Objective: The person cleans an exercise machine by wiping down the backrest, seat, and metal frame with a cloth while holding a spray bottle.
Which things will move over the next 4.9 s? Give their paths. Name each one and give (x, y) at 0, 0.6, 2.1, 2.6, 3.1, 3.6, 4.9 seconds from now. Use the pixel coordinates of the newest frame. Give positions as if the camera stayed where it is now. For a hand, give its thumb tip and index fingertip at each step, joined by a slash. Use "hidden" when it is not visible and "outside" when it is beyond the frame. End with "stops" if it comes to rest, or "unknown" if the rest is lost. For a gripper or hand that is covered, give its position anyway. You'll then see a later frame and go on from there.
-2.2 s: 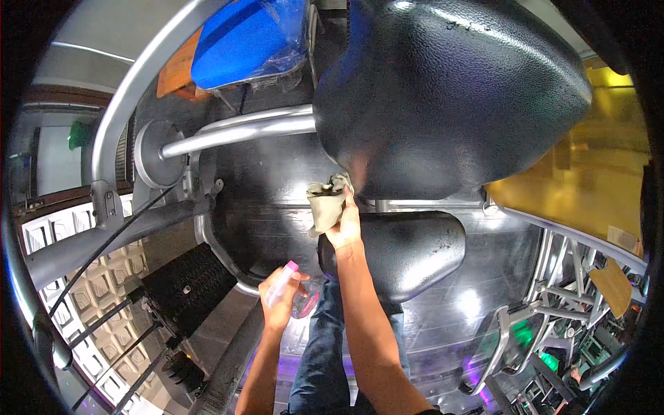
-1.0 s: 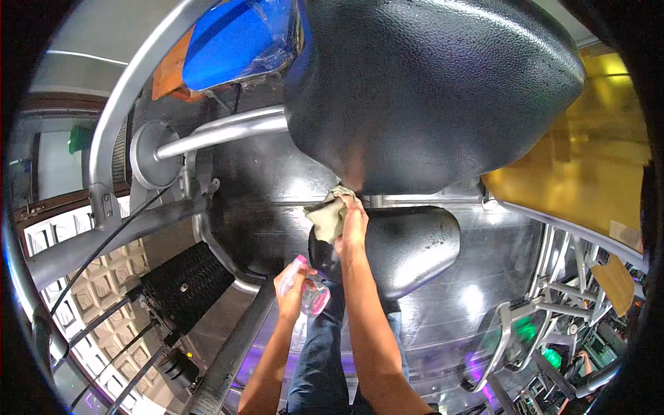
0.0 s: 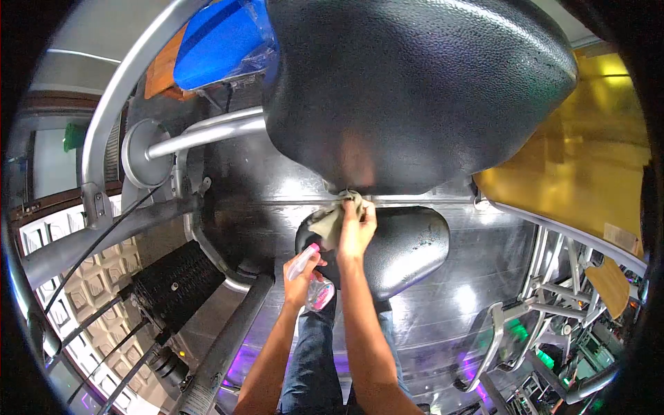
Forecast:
beige cleaning cloth: (332, 221) (387, 213) (419, 206) (426, 202) (420, 203) (400, 208) (326, 212)
clear spray bottle with pink nozzle: (314, 283) (332, 284) (365, 284) (363, 283) (364, 283) (361, 284) (303, 308)
left hand: (317, 252)/(319, 250) (345, 247)/(345, 244) (366, 234)/(367, 244) (363, 244)/(364, 250) (371, 242)/(369, 254) (368, 241)/(366, 253) (289, 280)/(295, 287)
right hand: (348, 198)/(351, 200) (410, 193)/(415, 197) (435, 189)/(438, 185) (438, 176)/(436, 171) (430, 178)/(428, 174) (422, 186)/(415, 196) (352, 198)/(341, 192)

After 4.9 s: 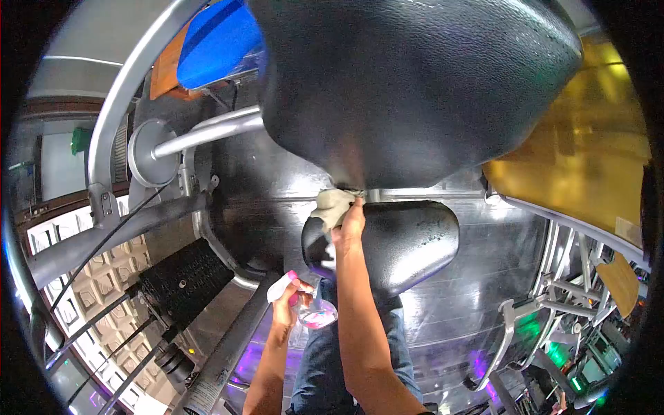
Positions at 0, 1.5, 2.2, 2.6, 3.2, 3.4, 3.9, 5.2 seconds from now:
beige cleaning cloth: (333, 207) (366, 227) (318, 214) (310, 214) (362, 213) (328, 208) (386, 213) (373, 218)
clear spray bottle with pink nozzle: (308, 305) (315, 293) (326, 291) stops
left hand: (295, 277)/(301, 283) (328, 261)/(329, 259) (350, 262)/(352, 259) (355, 259)/(354, 263) (354, 255)/(352, 261) stops
right hand: (359, 192)/(348, 186) (365, 231)/(370, 212) (311, 216)/(314, 201) (306, 214)/(312, 205) (360, 216)/(359, 202) (328, 209)/(332, 197) (376, 208)/(385, 196) (374, 221)/(373, 205)

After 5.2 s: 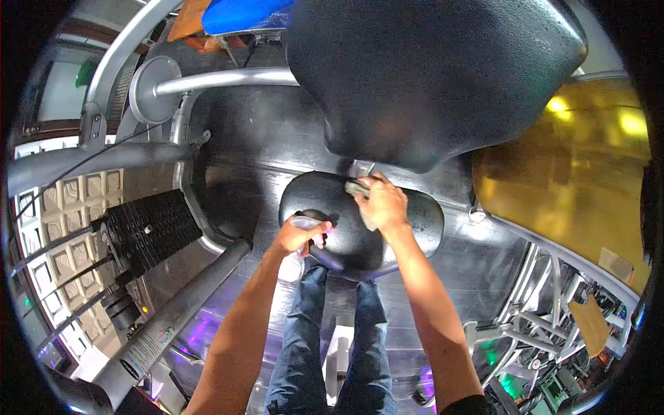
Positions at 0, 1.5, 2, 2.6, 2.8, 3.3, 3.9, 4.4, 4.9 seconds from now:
beige cleaning cloth: (359, 192) (397, 211) (383, 195) (419, 204) (418, 203) (426, 203) (438, 213) (437, 245) (430, 223)
clear spray bottle with pink nozzle: (296, 256) (353, 281) stops
left hand: (328, 223)/(326, 229) (357, 222)/(362, 233) (354, 221)/(359, 234) (352, 222)/(356, 234) (353, 221)/(357, 234) (352, 221)/(357, 235) (353, 220)/(359, 239) (354, 220)/(356, 236) (359, 221)/(358, 233)
right hand: (359, 195)/(362, 179) (399, 217)/(399, 204) (386, 198)/(390, 186) (409, 189)/(419, 180) (410, 190)/(419, 180) (426, 207)/(430, 196) (438, 212)/(443, 202) (442, 234)/(447, 233) (428, 228)/(438, 219)

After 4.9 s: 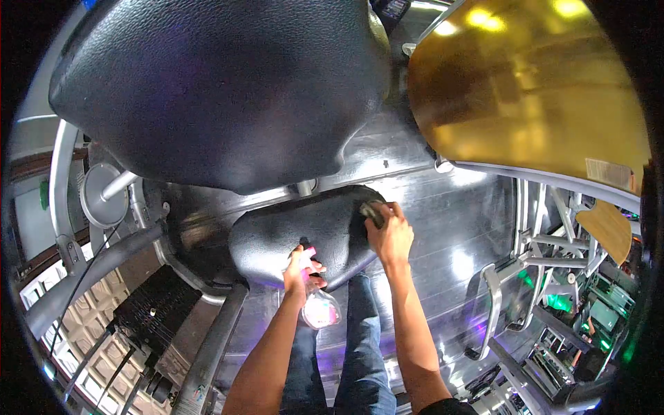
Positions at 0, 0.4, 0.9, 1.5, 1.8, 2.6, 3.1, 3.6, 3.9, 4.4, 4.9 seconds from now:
beige cleaning cloth: (371, 215) (381, 234) (334, 249) (335, 228) (337, 244) (312, 250) (264, 257) (280, 234) (252, 264) (273, 243) (251, 225)
clear spray bottle with pink nozzle: (316, 299) (318, 299) (317, 298) (320, 300) (298, 307) (251, 316) (249, 313) (255, 324) (259, 330) (255, 332) (257, 337)
left hand: (299, 244)/(311, 249) (299, 243)/(312, 249) (296, 244)/(311, 250) (302, 253)/(313, 249) (277, 264)/(293, 262) (245, 289)/(252, 293) (254, 297)/(251, 300) (249, 300)/(255, 304) (250, 307)/(258, 311) (250, 311)/(255, 316) (251, 318)/(257, 321)
right hand: (371, 221)/(378, 206) (382, 239)/(387, 223) (339, 256)/(337, 240) (336, 234)/(336, 220) (338, 251)/(333, 234) (311, 254)/(312, 239) (266, 262)/(262, 248) (281, 240)/(282, 227) (253, 272)/(249, 262) (242, 254)/(239, 245) (228, 251)/(220, 238)

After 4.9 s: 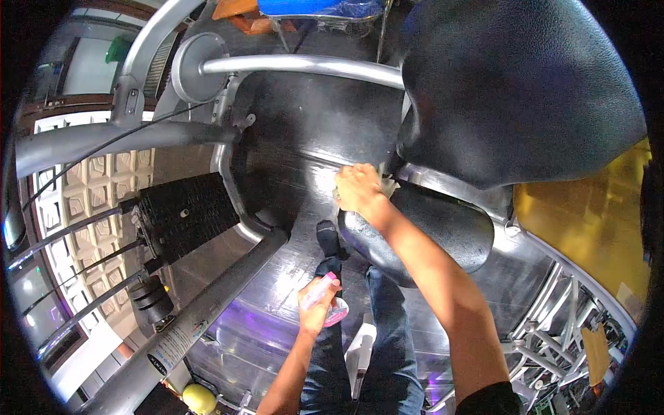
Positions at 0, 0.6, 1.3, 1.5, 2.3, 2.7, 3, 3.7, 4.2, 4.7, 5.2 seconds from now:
beige cleaning cloth: (382, 188) (358, 188) (364, 231) (378, 236) (369, 245) (429, 260) (386, 249) (435, 266) (480, 269) (473, 276) (428, 297)
clear spray bottle with pink nozzle: (330, 302) (321, 308) (317, 315) (312, 316) (311, 315) (318, 309) (334, 311) (397, 302) (392, 298) stops
left hand: (338, 279)/(337, 285) (329, 286)/(328, 294) (325, 294)/(324, 301) (321, 297)/(321, 302) (322, 295)/(320, 299) (333, 290)/(329, 296) (351, 293)/(347, 297) (426, 297)/(421, 295) (418, 289)/(416, 287) (417, 286)/(413, 286) (415, 286)/(410, 286)
right hand: (340, 198)/(338, 181) (330, 208)/(328, 198) (340, 246)/(341, 239) (365, 248)/(364, 238) (366, 254)/(366, 244) (423, 262)/(431, 252) (380, 260)/(384, 245) (433, 273)/(442, 257) (474, 276)/(483, 264) (470, 278)/(478, 270) (447, 282)/(448, 281)

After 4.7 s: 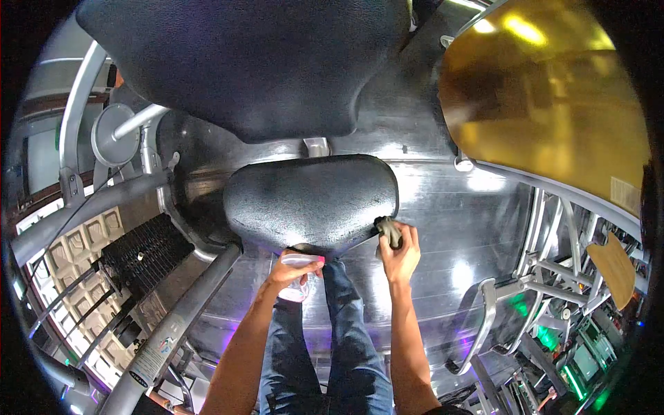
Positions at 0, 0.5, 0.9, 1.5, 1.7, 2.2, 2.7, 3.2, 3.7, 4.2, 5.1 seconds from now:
beige cleaning cloth: (388, 232) (348, 268) (390, 232) (331, 275) (358, 257) (308, 276) (319, 270) (262, 253) (301, 270) (260, 267) (268, 257)
clear spray bottle with pink nozzle: (297, 280) (296, 279) (296, 279) (281, 283) (262, 290) (243, 307) (241, 313) (232, 315) (230, 317) (222, 315) (220, 317)
left hand: (319, 261)/(321, 261) (319, 261)/(319, 262) (319, 262)/(319, 263) (302, 268)/(306, 267) (277, 272)/(280, 272) (250, 286)/(254, 290) (248, 293)/(252, 297) (232, 295)/(238, 302) (229, 297)/(236, 302) (220, 296)/(228, 302) (218, 297)/(225, 303)
right hand: (385, 236)/(393, 224) (364, 247)/(368, 245) (402, 216)/(404, 216) (346, 257)/(350, 255) (372, 242)/(377, 241) (310, 274)/(320, 268) (339, 256)/(345, 254) (285, 250)/(285, 246) (305, 263)/(315, 264) (270, 255)/(277, 252) (283, 251)/(287, 249)

